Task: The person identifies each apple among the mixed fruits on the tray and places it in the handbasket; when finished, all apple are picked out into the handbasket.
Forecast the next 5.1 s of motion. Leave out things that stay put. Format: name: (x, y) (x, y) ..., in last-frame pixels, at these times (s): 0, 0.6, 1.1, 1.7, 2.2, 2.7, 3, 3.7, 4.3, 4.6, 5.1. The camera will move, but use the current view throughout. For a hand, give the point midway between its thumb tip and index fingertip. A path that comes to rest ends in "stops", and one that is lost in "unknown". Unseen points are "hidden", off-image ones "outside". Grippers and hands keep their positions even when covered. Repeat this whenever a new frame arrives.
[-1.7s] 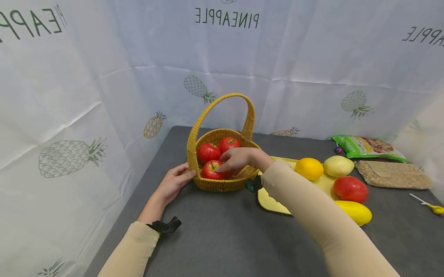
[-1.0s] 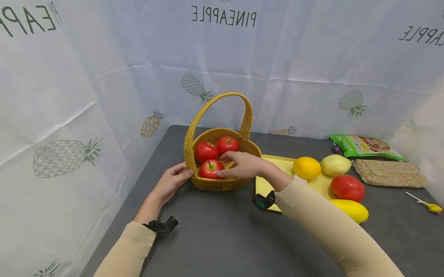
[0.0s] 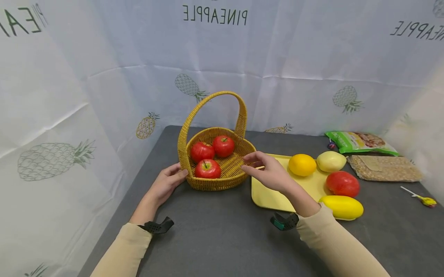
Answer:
right hand: (242, 165) (261, 171) (281, 167) (308, 160) (321, 167) (338, 170) (345, 170) (355, 176) (346, 183) (345, 183) (351, 175)

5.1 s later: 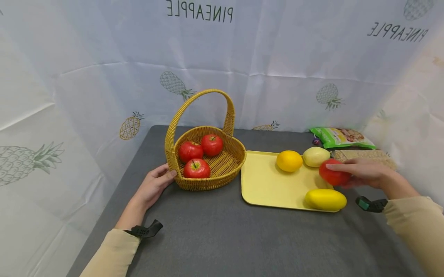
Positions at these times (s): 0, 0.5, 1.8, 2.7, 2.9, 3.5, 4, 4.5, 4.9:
red apple: (334, 172) (341, 167) (300, 162) (273, 162) (268, 161) (259, 157) (249, 158) (238, 155) (232, 156)
right hand: (336, 169) (336, 162) (293, 156) (270, 157) (267, 156) (257, 152) (249, 152) (240, 150) (232, 150)

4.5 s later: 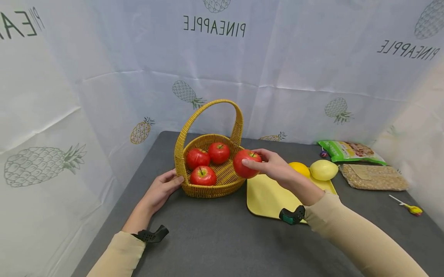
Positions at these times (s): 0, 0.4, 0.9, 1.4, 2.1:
red apple: (247, 164) (240, 164) (236, 165) (231, 169) (228, 173)
right hand: (247, 159) (239, 158) (232, 160) (227, 165) (225, 170)

